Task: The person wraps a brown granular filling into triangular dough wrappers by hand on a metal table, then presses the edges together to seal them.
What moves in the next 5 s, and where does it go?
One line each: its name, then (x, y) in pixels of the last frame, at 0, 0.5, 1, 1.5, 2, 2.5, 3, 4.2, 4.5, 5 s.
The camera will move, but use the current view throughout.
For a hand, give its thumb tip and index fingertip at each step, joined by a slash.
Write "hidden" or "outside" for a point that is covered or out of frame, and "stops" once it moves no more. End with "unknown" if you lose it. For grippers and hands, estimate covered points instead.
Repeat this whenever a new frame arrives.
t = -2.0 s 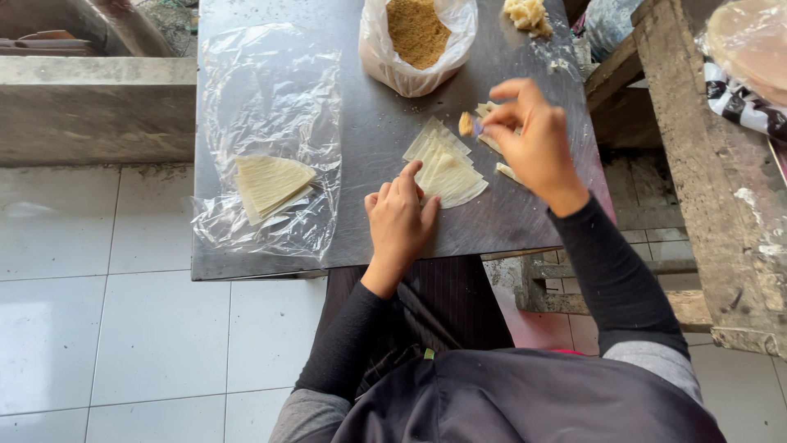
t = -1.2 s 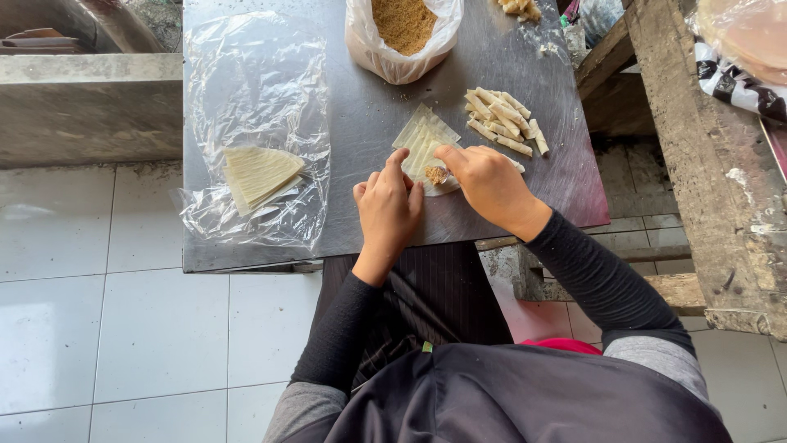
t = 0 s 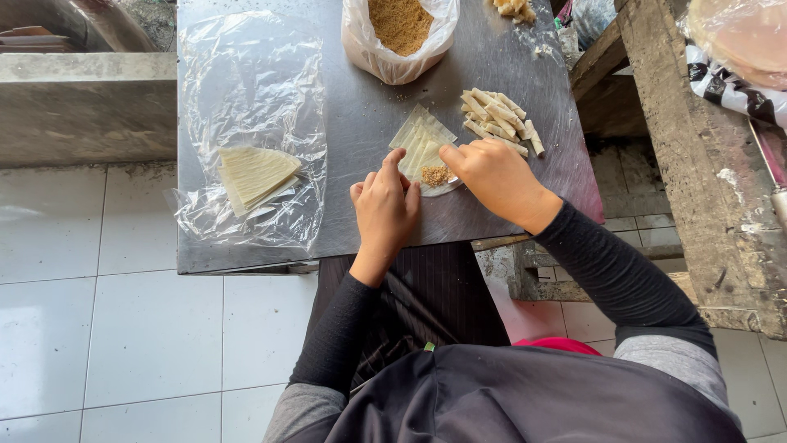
small translucent purple plastic spoon: (451, 178) (428, 100) (405, 19) (382, 17) stops
triangular dough wrapper: (430, 170) (430, 170) (430, 170) (430, 170) (447, 171) (442, 169) (439, 171) (432, 162) stops
left hand: (414, 185)/(401, 150) (414, 186)/(401, 151) (415, 182)/(398, 151) (424, 195)/(402, 160) (420, 186)/(417, 150) (431, 181)/(424, 146) (429, 185)/(436, 155) (428, 167)/(427, 132) (432, 173)/(426, 143) (432, 165)/(411, 138)
right hand: (459, 165)/(450, 155) (465, 157)/(457, 151) (426, 18)/outside (477, 163)/(487, 132) (465, 167)/(476, 139) (445, 165)/(454, 137) (441, 170)/(440, 135) (438, 165)/(429, 130) (445, 164)/(439, 129) (440, 168)/(439, 133)

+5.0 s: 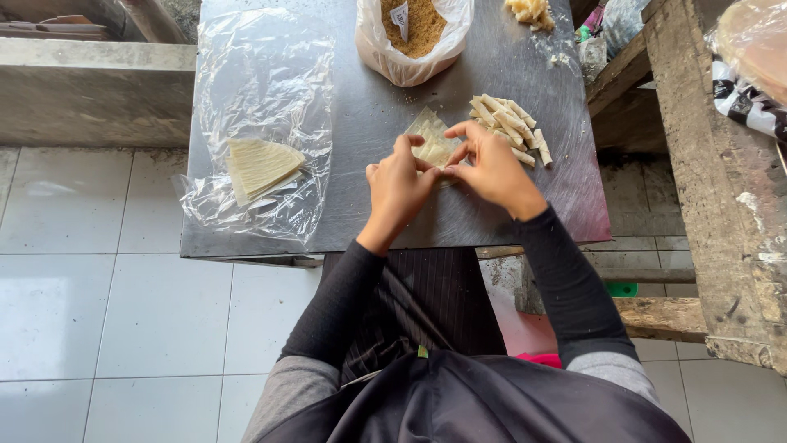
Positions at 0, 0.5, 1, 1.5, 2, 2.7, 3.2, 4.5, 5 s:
triangular dough wrapper: (439, 165) (441, 165) (436, 161) (434, 166) (432, 161) (433, 166) (427, 162) (492, 154) (492, 154)
left hand: (439, 168)/(419, 140) (433, 166)/(432, 142) (430, 164)/(418, 135) (428, 164)/(427, 138) (428, 163)/(425, 138) (430, 168)/(428, 143) (425, 158)/(407, 126) stops
right hand: (447, 171)/(448, 136) (450, 163)/(450, 140) (448, 162)/(451, 135) (448, 165)/(449, 141) (445, 163)/(447, 139) (447, 167)/(450, 143) (439, 154)/(447, 129) (435, 14)/outside (419, 14)/outside

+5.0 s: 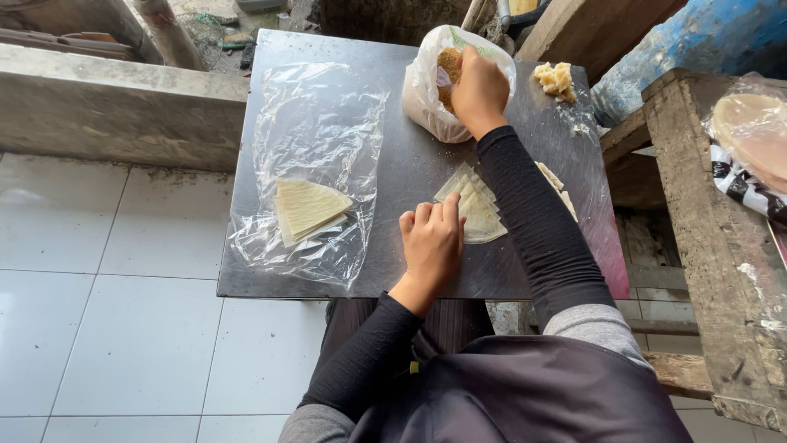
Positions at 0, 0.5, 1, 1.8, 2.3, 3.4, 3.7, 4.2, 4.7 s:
small translucent purple plastic spoon: (443, 78) (445, 68) (458, 76) (482, 89) (505, 209) hidden hidden hidden (482, 92)
right hand: (460, 80)/(462, 64) (459, 61)/(453, 51) (457, 59)/(455, 47) (495, 84)/(498, 63) (519, 204)/(526, 189) (488, 234)/(488, 233) (488, 231)/(489, 230) (497, 228)/(495, 222) (500, 74)/(495, 71)

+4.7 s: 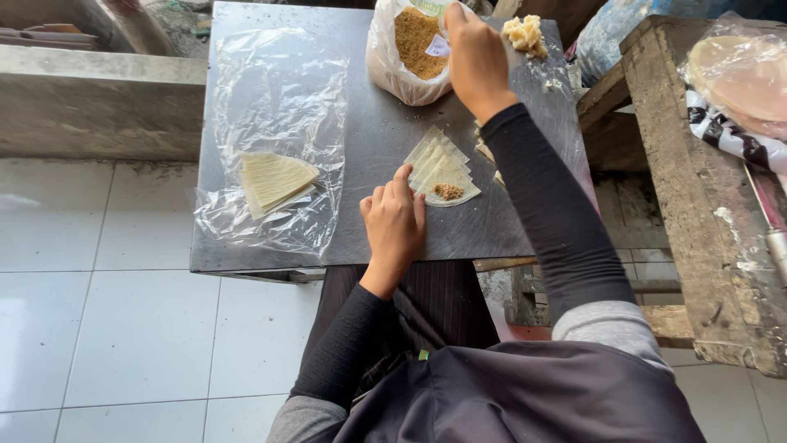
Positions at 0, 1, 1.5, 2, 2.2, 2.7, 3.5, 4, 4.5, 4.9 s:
small translucent purple plastic spoon: (438, 47) (426, 72) stops
triangular dough wrapper: (445, 185) (445, 185) (454, 192) (452, 193) (448, 196) (451, 193) (448, 202) (452, 208) (445, 207) (443, 207)
left hand: (421, 195)/(406, 166) (420, 198)/(408, 167) (439, 190)/(433, 162) (446, 200)/(447, 169) (445, 212)/(447, 170) (445, 198)/(448, 160) (448, 209)/(431, 175) (445, 216)/(446, 197) (437, 211)/(435, 186) (437, 210)/(432, 192)
right hand: (457, 28)/(452, 25) (477, 194)/(482, 169) (465, 196)/(477, 171) (459, 196)/(463, 172) (457, 198)/(458, 168) (450, 200)/(463, 155) (448, 212)/(448, 167) (456, 216)/(459, 185) (457, 212)/(459, 177) (449, 209)/(455, 182)

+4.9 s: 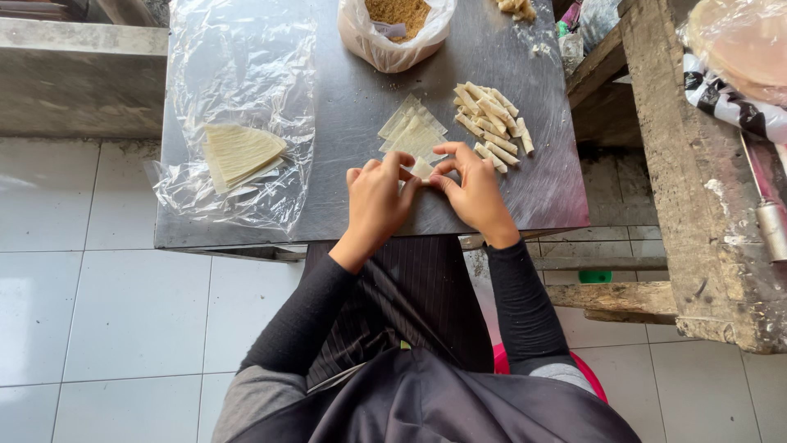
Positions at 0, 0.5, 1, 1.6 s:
left hand: (418, 177)/(411, 158) (422, 180)/(419, 163) (416, 175)/(418, 156) (423, 161)/(412, 131)
right hand: (430, 175)/(435, 147) (436, 178)/(441, 147) (437, 176)/(440, 150) (435, 161)/(455, 136)

